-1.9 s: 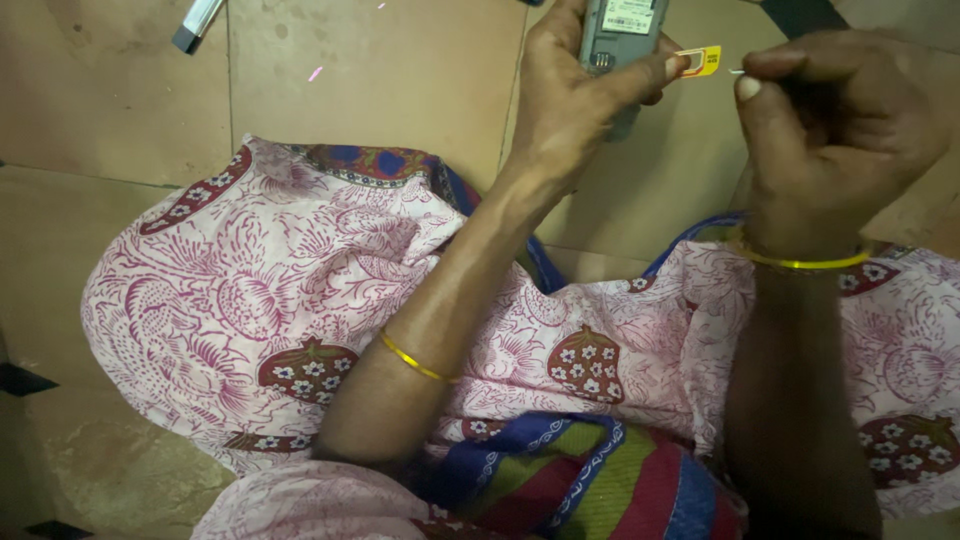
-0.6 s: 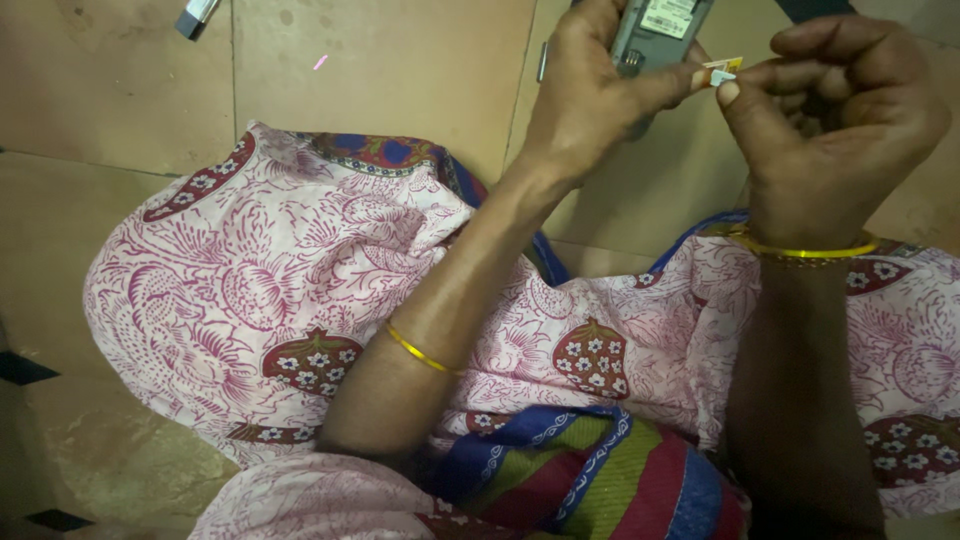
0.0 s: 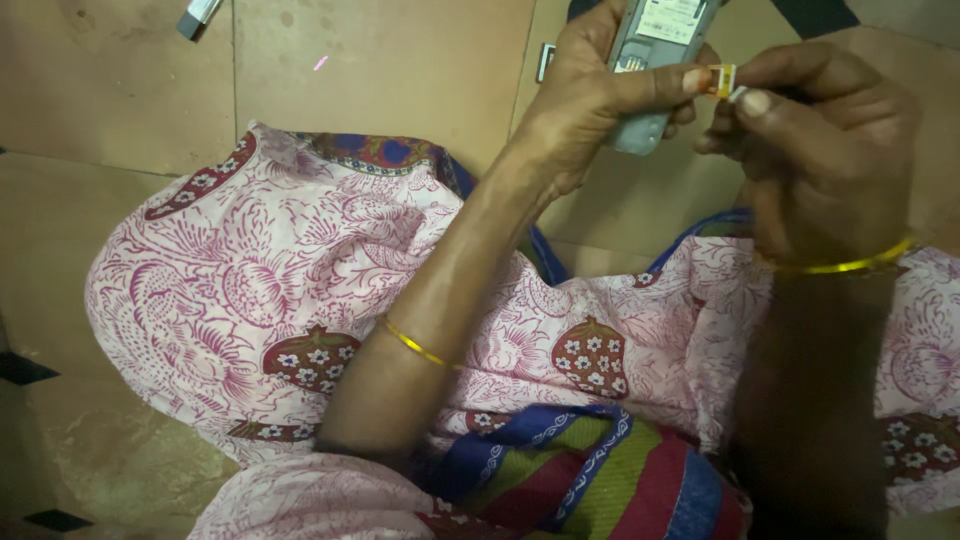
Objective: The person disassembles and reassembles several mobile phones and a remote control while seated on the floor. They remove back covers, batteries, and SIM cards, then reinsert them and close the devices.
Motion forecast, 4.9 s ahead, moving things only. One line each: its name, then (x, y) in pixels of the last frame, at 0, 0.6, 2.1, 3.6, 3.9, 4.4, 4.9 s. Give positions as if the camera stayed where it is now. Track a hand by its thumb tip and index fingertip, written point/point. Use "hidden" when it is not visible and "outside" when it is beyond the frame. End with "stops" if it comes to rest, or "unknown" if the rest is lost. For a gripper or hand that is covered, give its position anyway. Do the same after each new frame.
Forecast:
yellow SIM card adapter: (722, 79) hidden (715, 75) (714, 94) (712, 98) (714, 85) (712, 81)
small white SIM card: (737, 94) (698, 94) (738, 74) (717, 91) (715, 96) (717, 83) (713, 79)
left hand: (695, 77)/(677, 29) (689, 83)/(693, 13) (688, 74)/(684, 39) (700, 88)/(696, 66) (700, 92)/(693, 74) (693, 77)/(694, 50) (687, 70)/(694, 50)
right hand: (760, 91)/(754, 70) (724, 87)/(715, 78) (749, 79)/(767, 67) (729, 71)/(744, 67) (728, 71)/(743, 75) (733, 82)/(750, 62) (720, 79)/(731, 65)

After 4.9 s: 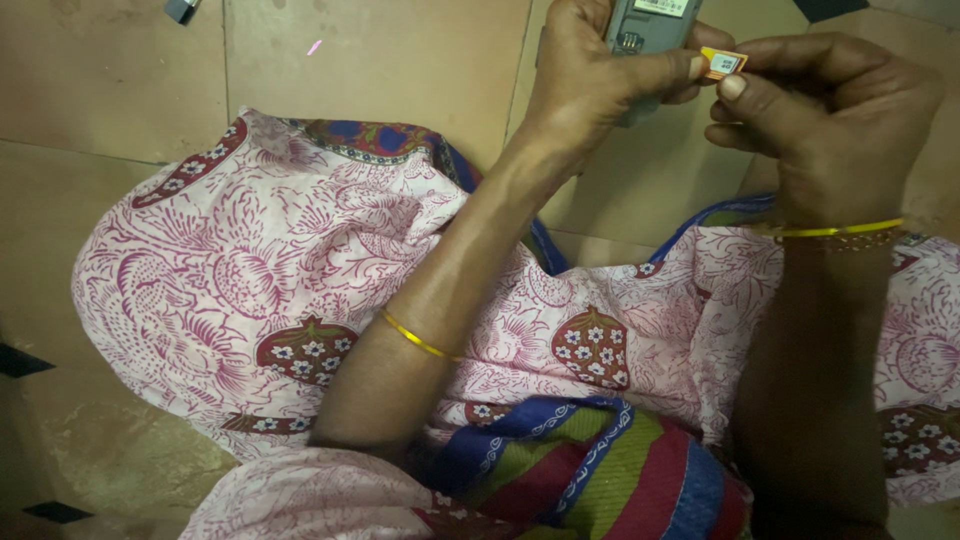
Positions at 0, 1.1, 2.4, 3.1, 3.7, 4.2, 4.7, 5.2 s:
grey mobile phone without back cover: (646, 33) (655, 23) (667, 30) (639, 25) (631, 11) (650, 20) (667, 56) (677, 95)
yellow SIM card adapter: (723, 64) (711, 55) (719, 82) (711, 57) (707, 34) (722, 45) (725, 87) (688, 107)
small white SIM card: (725, 63) (714, 55) (722, 84) (713, 60) (709, 37) (720, 62) (731, 87) hidden
left hand: (697, 53)/(705, 32) (697, 47)/(697, 29) outside (690, 35)/(670, 33) (681, 16)/(671, 24) (689, 13)/(676, 23) outside/(700, 23) outside/(702, 94)
right hand: (732, 63)/(744, 47) (720, 54)/(728, 51) (729, 78)/(740, 91) (727, 61)/(738, 64) (738, 41)/(728, 28) (726, 40)/(721, 45) (734, 74)/(744, 79) (706, 102)/(712, 99)

